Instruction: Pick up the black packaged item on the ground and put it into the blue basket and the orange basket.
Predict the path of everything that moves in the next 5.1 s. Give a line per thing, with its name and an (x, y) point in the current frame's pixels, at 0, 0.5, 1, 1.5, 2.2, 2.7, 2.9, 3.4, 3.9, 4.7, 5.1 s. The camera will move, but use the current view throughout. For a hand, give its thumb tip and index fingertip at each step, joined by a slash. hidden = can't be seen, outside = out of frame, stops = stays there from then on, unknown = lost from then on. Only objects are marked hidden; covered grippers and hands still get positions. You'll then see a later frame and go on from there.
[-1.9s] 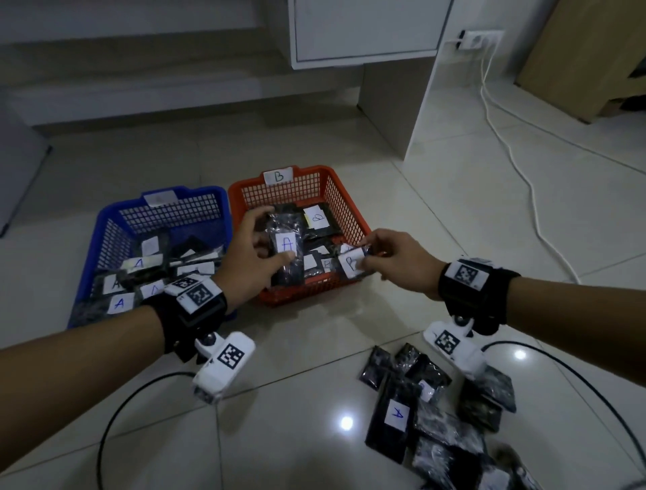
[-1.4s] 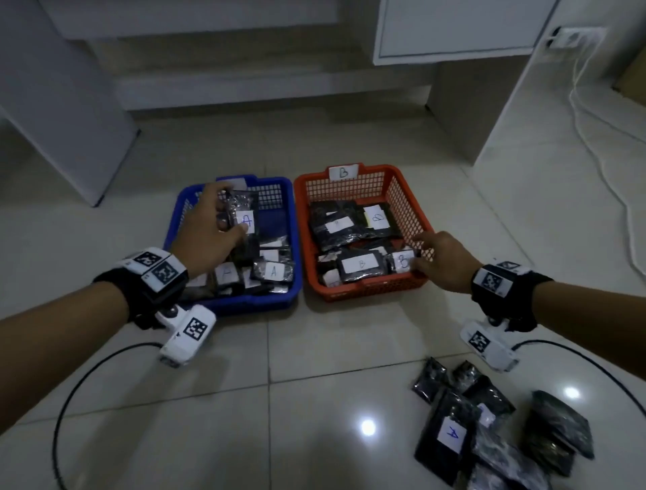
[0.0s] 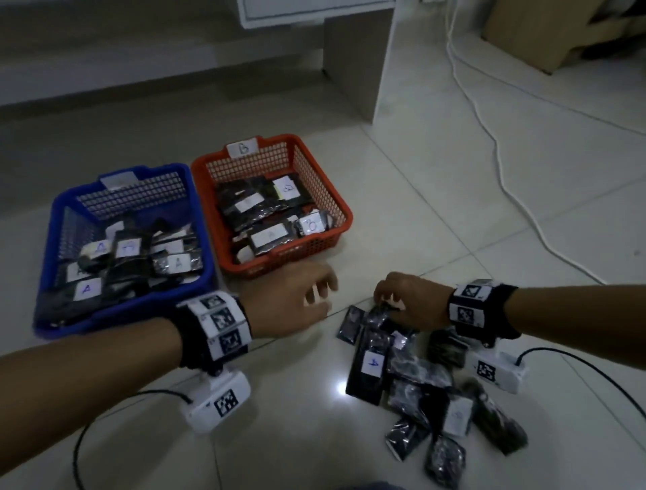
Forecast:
long black packet with blue A label: (370, 366) (365, 373) (332, 327) (292, 318) (226, 225) (98, 232) (68, 251) (75, 273) stops
small glossy black packet with B label: (378, 316) (383, 315) (376, 302) (350, 299) (301, 218) (304, 224) stops
small thin black packet: (351, 324) (351, 324) (351, 324) (351, 324) (351, 324) (351, 324) (351, 324) (351, 324) (351, 324) (353, 329) (329, 320)
wide black packet with B label: (400, 338) (400, 338) (400, 338) (400, 338) (400, 338) (400, 338) (400, 338) (400, 338) (400, 338) (393, 315) (388, 303)
left hand: (333, 304)/(336, 291) (376, 365)/(380, 331) (338, 321)/(335, 298) (285, 314)/(281, 290) (213, 225)/(194, 199) (65, 231)/(48, 216) (32, 256)/(17, 252) (56, 272)/(37, 276) (279, 337)/(281, 325) (350, 328)/(353, 324) (322, 316)/(333, 299)
right hand: (388, 314)/(378, 299) (398, 332)/(379, 297) (389, 311)/(389, 296) (361, 310)/(360, 296) (309, 218)/(309, 209) (305, 220)/(299, 211) (301, 221)/(296, 211) (310, 226)/(304, 215) (372, 312)/(359, 300) (413, 316)/(407, 304) (401, 303)/(398, 292)

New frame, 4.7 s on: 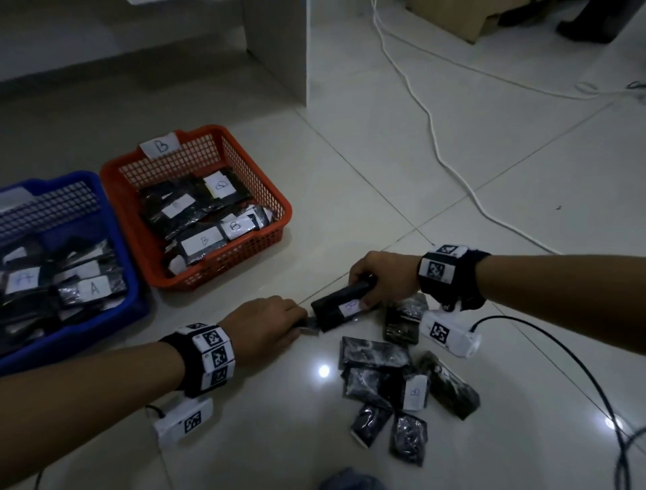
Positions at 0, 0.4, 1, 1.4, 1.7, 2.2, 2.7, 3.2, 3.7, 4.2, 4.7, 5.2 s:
small thin black packet: (306, 325) (279, 321) (206, 271) (199, 245) (199, 248) (197, 251) (192, 254) stops
wide black packet with B label: (343, 304) (336, 294) (283, 243) (248, 182) (225, 195) (223, 206) stops
long glossy black packet with thin A label: (374, 354) (374, 354) (374, 354) (374, 354) (374, 354) (374, 354) (374, 354) (375, 356) (314, 316) (204, 264) outside outside
thick black packet with black A label: (409, 306) (409, 306) (409, 306) (409, 306) (409, 306) (409, 306) (409, 306) (393, 298) (357, 280) (274, 230) (86, 245) (85, 260)
left hand: (300, 326)/(304, 321) (269, 320)/(279, 299) (188, 276)/(191, 246) (176, 240)/(189, 229) (180, 244)/(189, 230) (183, 252)/(182, 246) (311, 305)/(313, 288) (350, 366)/(364, 345) (284, 311)/(290, 311) (159, 257)/(168, 256) outside outside
right hand: (363, 302)/(356, 290) (349, 292)/(345, 280) (295, 237)/(287, 220) (258, 182)/(261, 164) (226, 184)/(234, 167) (265, 179)/(265, 179) (376, 314)/(366, 278) (396, 305)/(390, 286) (367, 288)/(358, 271) (271, 232)/(270, 223) (76, 248)/(85, 221) (82, 253)/(94, 248)

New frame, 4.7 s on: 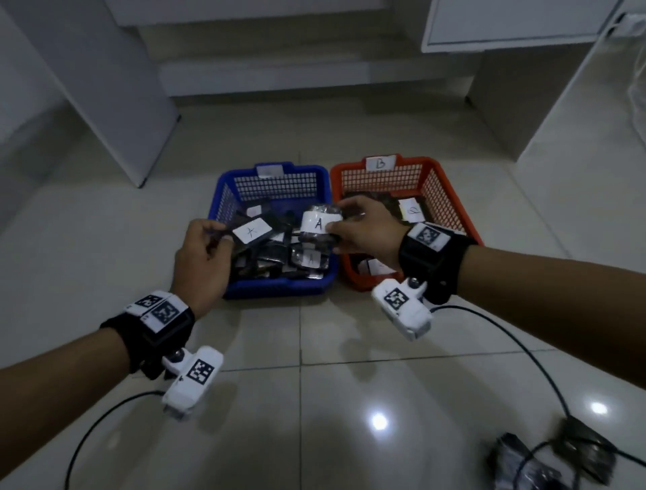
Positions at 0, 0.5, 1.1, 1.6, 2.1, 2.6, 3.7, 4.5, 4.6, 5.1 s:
thick black packet with black A label: (321, 224) (308, 234) stops
small thick dark packet with B label: (585, 449) (585, 449) (585, 449) (587, 448) (590, 434) (545, 398) (445, 220) (433, 230) stops
square glossy black packet with B label: (520, 467) (520, 467) (520, 467) (520, 467) (534, 479) (484, 395) (391, 228) (391, 251) stops
left hand: (226, 235)/(224, 227) (235, 245)/(229, 242) (396, 306)/(399, 305) (517, 465)/(525, 448) outside/(530, 460) (471, 372)/(470, 390) (386, 232)/(390, 202) (393, 250)/(383, 227) (399, 251)/(394, 234) (513, 448)/(527, 420)
right hand: (327, 226)/(335, 208) (319, 230)/(325, 229) (425, 314)/(421, 311) (571, 448)/(564, 410) (590, 450)/(587, 413) (565, 396)/(540, 380) (449, 224)/(457, 212) (448, 223)/(454, 214) (460, 226)/(466, 216) (561, 457)/(546, 428)

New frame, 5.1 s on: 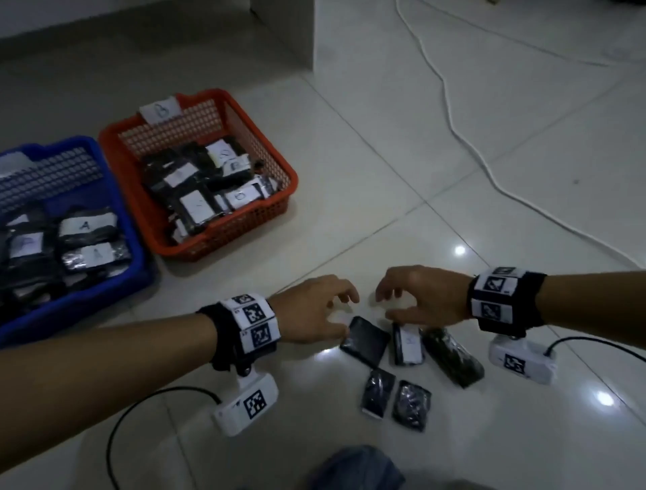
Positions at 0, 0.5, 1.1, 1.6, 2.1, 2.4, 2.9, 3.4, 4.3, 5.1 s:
flat black packet with white label: (365, 340) (364, 327) (291, 318) (221, 226) (204, 204) (203, 203) (202, 204) (202, 204) (202, 204) hidden
thick black packet with wide B label: (408, 343) (401, 324) (346, 299) (270, 223) (239, 172) (237, 174) (231, 169) stops
small flat shiny black packet: (378, 393) (378, 393) (378, 393) (378, 393) (378, 393) (378, 393) (378, 393) (379, 393) (309, 330) (191, 211)
long dark greenish packet with B label: (453, 357) (453, 357) (453, 357) (453, 357) (453, 357) (453, 357) (453, 357) (453, 358) (373, 313) (250, 164)
left hand: (352, 331)/(359, 302) (372, 342)/(370, 323) (281, 298)/(291, 299) (203, 216)/(211, 196) (182, 200)/(183, 183) (185, 199)/(183, 185) (321, 273)/(322, 263) (376, 408)/(398, 371) (308, 336)/(313, 326) (191, 222)/(173, 214)
right hand: (387, 317)/(377, 299) (412, 346)/(396, 302) (354, 318)/(332, 283) (264, 222)/(257, 206) (227, 160)/(250, 164) (231, 150)/(256, 159) (352, 268)/(355, 261) (428, 363)/(432, 319) (378, 304)/(357, 284) (261, 165)/(271, 160)

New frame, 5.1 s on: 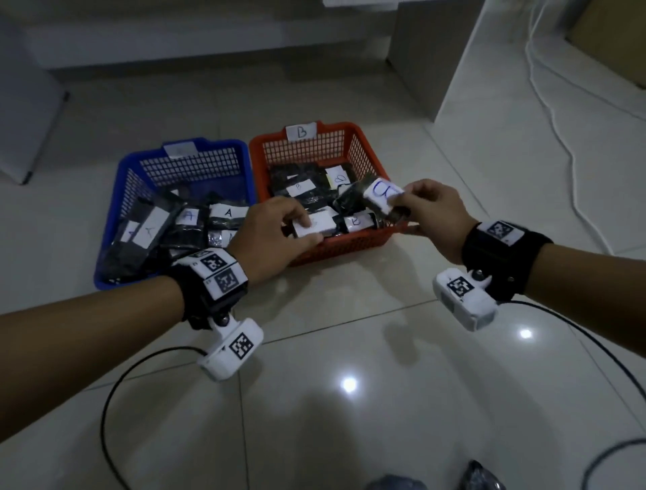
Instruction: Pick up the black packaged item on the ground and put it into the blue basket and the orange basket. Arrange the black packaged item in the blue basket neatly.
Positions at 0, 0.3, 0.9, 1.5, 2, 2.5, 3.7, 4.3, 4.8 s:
small flat shiny black packet: (315, 223) (313, 208) (323, 218) stops
square crinkled black packet: (481, 478) (481, 478) (481, 478) (481, 478) (479, 480) (412, 353) (348, 210) (369, 208) (362, 198)
left hand: (320, 234)/(307, 224) (324, 212)/(307, 205) (340, 234)/(327, 212) (412, 361)/(413, 352) (382, 394)/(359, 392) (403, 368)/(390, 367) (318, 269)/(316, 251) (309, 270)/(310, 266) (111, 137)/(111, 136)
right hand: (390, 200)/(400, 197) (397, 190)/(408, 197) (404, 206)/(413, 199) (469, 442)/(447, 405) (501, 480)/(475, 453) (425, 366)/(428, 349) (353, 210)/(364, 197) (376, 201)/(398, 194) (307, 135)/(311, 135)

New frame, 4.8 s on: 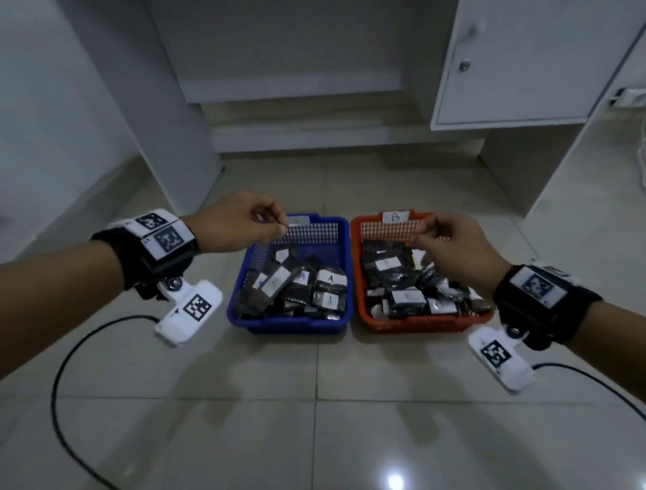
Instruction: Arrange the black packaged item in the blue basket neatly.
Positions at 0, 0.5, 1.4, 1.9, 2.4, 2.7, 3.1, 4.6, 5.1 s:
flat black packet with narrow white label: hidden (308, 264) (308, 264) (308, 264) (308, 264) (309, 265) (314, 258) (318, 252) (318, 253)
left hand: (287, 227)/(286, 226) (262, 160)/(263, 161) (287, 159)/(289, 161) (296, 213)/(298, 213) (282, 244)/(287, 241) (279, 249)/(285, 241) (279, 244)/(280, 239) (278, 253)/(284, 247) (284, 252)/(294, 244)
right hand: (412, 237)/(416, 237) (290, 186)/(295, 188) (298, 195)/(313, 205) (309, 219)/(312, 220) (304, 253)/(307, 252) (310, 256)/(309, 254) (315, 240)/(319, 241) (326, 222)/(331, 222) (318, 244)/(320, 244)

